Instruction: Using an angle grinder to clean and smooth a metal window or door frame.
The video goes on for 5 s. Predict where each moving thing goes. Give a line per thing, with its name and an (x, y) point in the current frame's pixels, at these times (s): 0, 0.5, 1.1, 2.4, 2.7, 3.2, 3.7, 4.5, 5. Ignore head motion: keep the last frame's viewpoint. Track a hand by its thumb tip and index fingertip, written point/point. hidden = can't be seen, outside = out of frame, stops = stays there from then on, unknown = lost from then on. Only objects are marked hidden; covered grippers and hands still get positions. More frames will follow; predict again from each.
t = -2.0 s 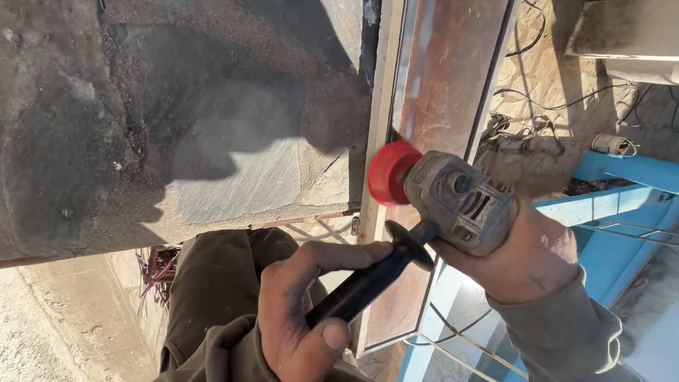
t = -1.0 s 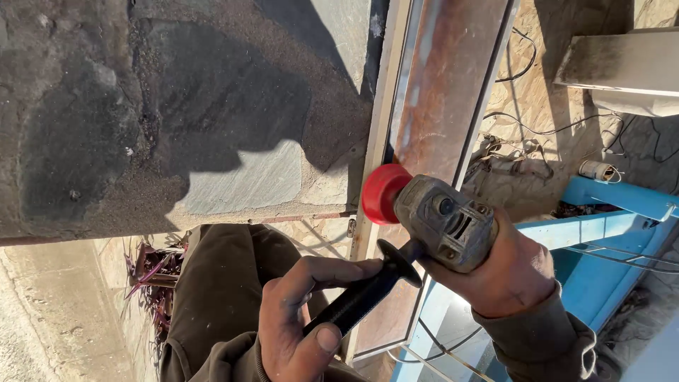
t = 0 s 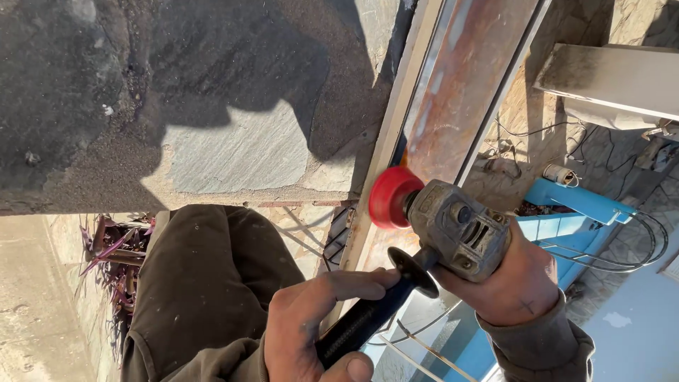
angle grinder with red cup brush: (451, 228) (451, 223) (432, 247) (439, 245) (445, 234) (447, 234) (449, 232) (442, 244) (444, 241)
left hand: (363, 357)/(373, 302) (368, 363)/(382, 287) (392, 370)/(402, 370) (402, 381)/outside (400, 379)/(404, 380) (405, 378)/(409, 372) (404, 371)/(412, 360) (401, 362)/(398, 358) (398, 361)/(401, 355)
right hand: (427, 280)/(469, 233) (425, 265)/(462, 209) (432, 283)/(465, 226) (441, 277)/(472, 212) (442, 276)/(473, 204) (445, 271)/(476, 207) (449, 266)/(484, 206) (451, 261)/(481, 213) (450, 265)/(486, 212)

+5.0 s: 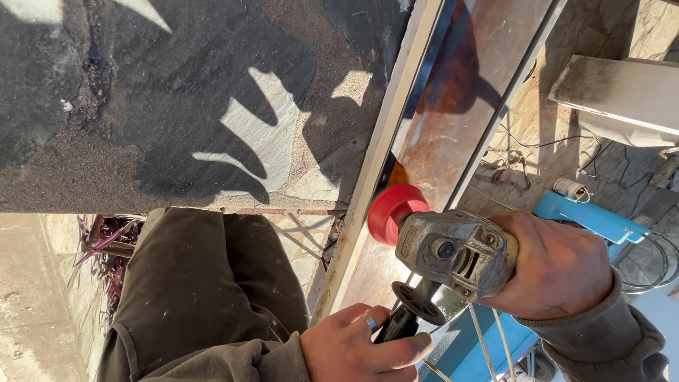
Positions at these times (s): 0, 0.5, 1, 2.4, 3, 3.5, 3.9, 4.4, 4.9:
angle grinder with red cup brush: (449, 251) (459, 247) (476, 232) (465, 281) (457, 305) (455, 312) (452, 305) stops
left hand: (395, 373)/(398, 367) (397, 369)/(399, 362) (404, 365)/(419, 344) outside/(383, 338) outside/(404, 346) (430, 379)/(419, 326) (415, 371)/(408, 325) (435, 363)/(412, 322) (434, 360)/(411, 323)
right hand: (454, 277)/(494, 223) (460, 271)/(501, 219) (472, 261)/(518, 209) (425, 324)/(475, 285) (414, 347)/(458, 315) (406, 345)/(451, 319) (405, 342)/(452, 317) stops

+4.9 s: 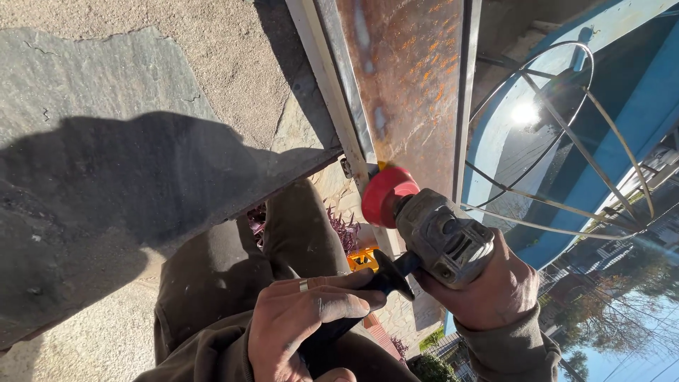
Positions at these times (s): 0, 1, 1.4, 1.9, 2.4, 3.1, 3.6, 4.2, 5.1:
angle grinder with red cup brush: (439, 236) (438, 234) (436, 230) (433, 229) (437, 230) (428, 249) (425, 253) (424, 252) (419, 256)
left hand: (351, 368)/(359, 301) (344, 357)/(354, 300) (331, 350)/(346, 298) (323, 352)/(339, 306) (326, 352)/(344, 300) outside/(344, 318) outside/(343, 320) (307, 379)/(339, 310) outside/(336, 329)
right hand: (414, 269)/(461, 226) (418, 272)/(465, 226) (417, 271)/(469, 224) (415, 273)/(471, 227) (416, 270)/(467, 223) (411, 282)/(461, 241) (412, 280)/(457, 233) (415, 280)/(442, 231) (408, 287)/(456, 246)

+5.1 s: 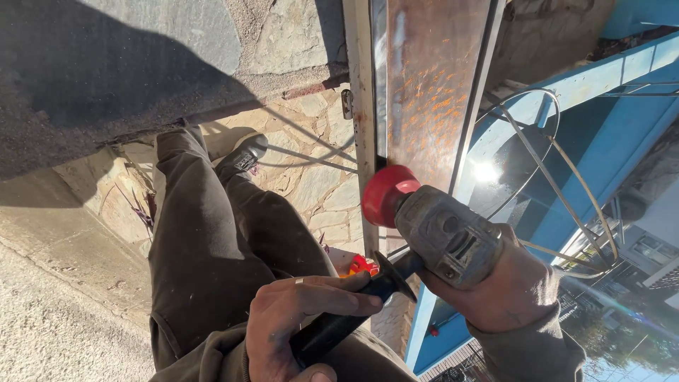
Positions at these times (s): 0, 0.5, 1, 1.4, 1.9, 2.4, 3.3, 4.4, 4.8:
angle grinder with red cup brush: (442, 233) (433, 228) (433, 214) (436, 224) (441, 215) (443, 205) (442, 204) (430, 205) (430, 203)
left hand: (325, 367)/(349, 303) (315, 368)/(342, 301) (293, 355)/(335, 283) (299, 378)/(339, 298) outside/(335, 304) (287, 380)/(337, 294) (290, 374)/(339, 283) (369, 326)/(368, 316) (378, 324)/(372, 317)
right hand: (414, 276)/(467, 237) (414, 268)/(449, 210) (413, 256)/(456, 203) (402, 259)/(446, 203) (406, 179)/(431, 150) (402, 179)/(428, 150) (419, 237)/(467, 183) (429, 241)/(473, 180) (427, 236)/(469, 178)

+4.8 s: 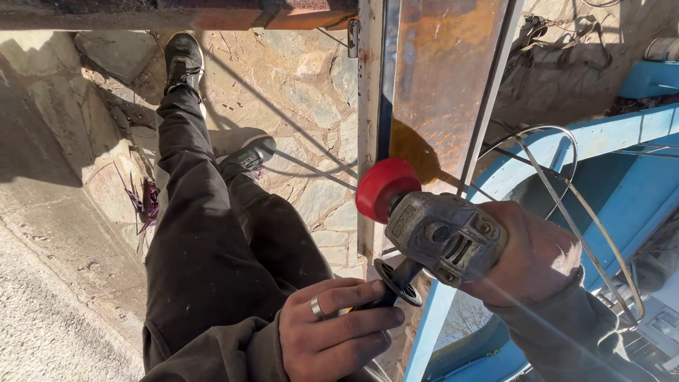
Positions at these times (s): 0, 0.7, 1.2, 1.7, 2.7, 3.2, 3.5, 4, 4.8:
angle grinder with red cup brush: (440, 237) (439, 241) (441, 230) (431, 247) (425, 250) (435, 241) (440, 226) (440, 252) (438, 259)
left hand: (381, 347)/(375, 340) (381, 345)/(373, 340) (385, 345)/(374, 335) (384, 337)/(372, 341) (383, 336)/(374, 342) (380, 335)/(364, 339) (376, 331)/(358, 323) (379, 345)/(366, 341) (346, 363)/(355, 340)
right hand: (432, 267)/(478, 217) (430, 266)/(474, 219) (436, 270)/(481, 212) (424, 274)/(463, 229) (358, 174)/(392, 131) (372, 190)/(390, 153) (405, 253)/(410, 218) (428, 288)/(451, 242) (417, 287)/(462, 248)

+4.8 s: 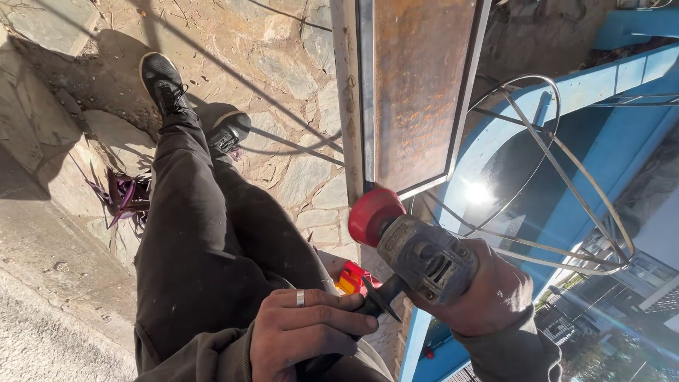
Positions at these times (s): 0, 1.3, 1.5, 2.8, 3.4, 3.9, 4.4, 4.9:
angle grinder with red cup brush: (423, 257) (396, 312) (395, 303) (388, 323) (411, 316) (429, 311) (367, 273) (361, 273)
left hand: (328, 378)/(341, 346) (358, 326)/(346, 295) (364, 313)/(354, 282) (410, 342)/(376, 305) (429, 220)/(415, 149) (420, 339)/(403, 304) (315, 321)/(306, 271) (328, 306)/(318, 266)
right hand: (405, 282)/(449, 239) (396, 349)/(396, 324) (362, 345)/(346, 333) (349, 356)/(370, 326) unknown

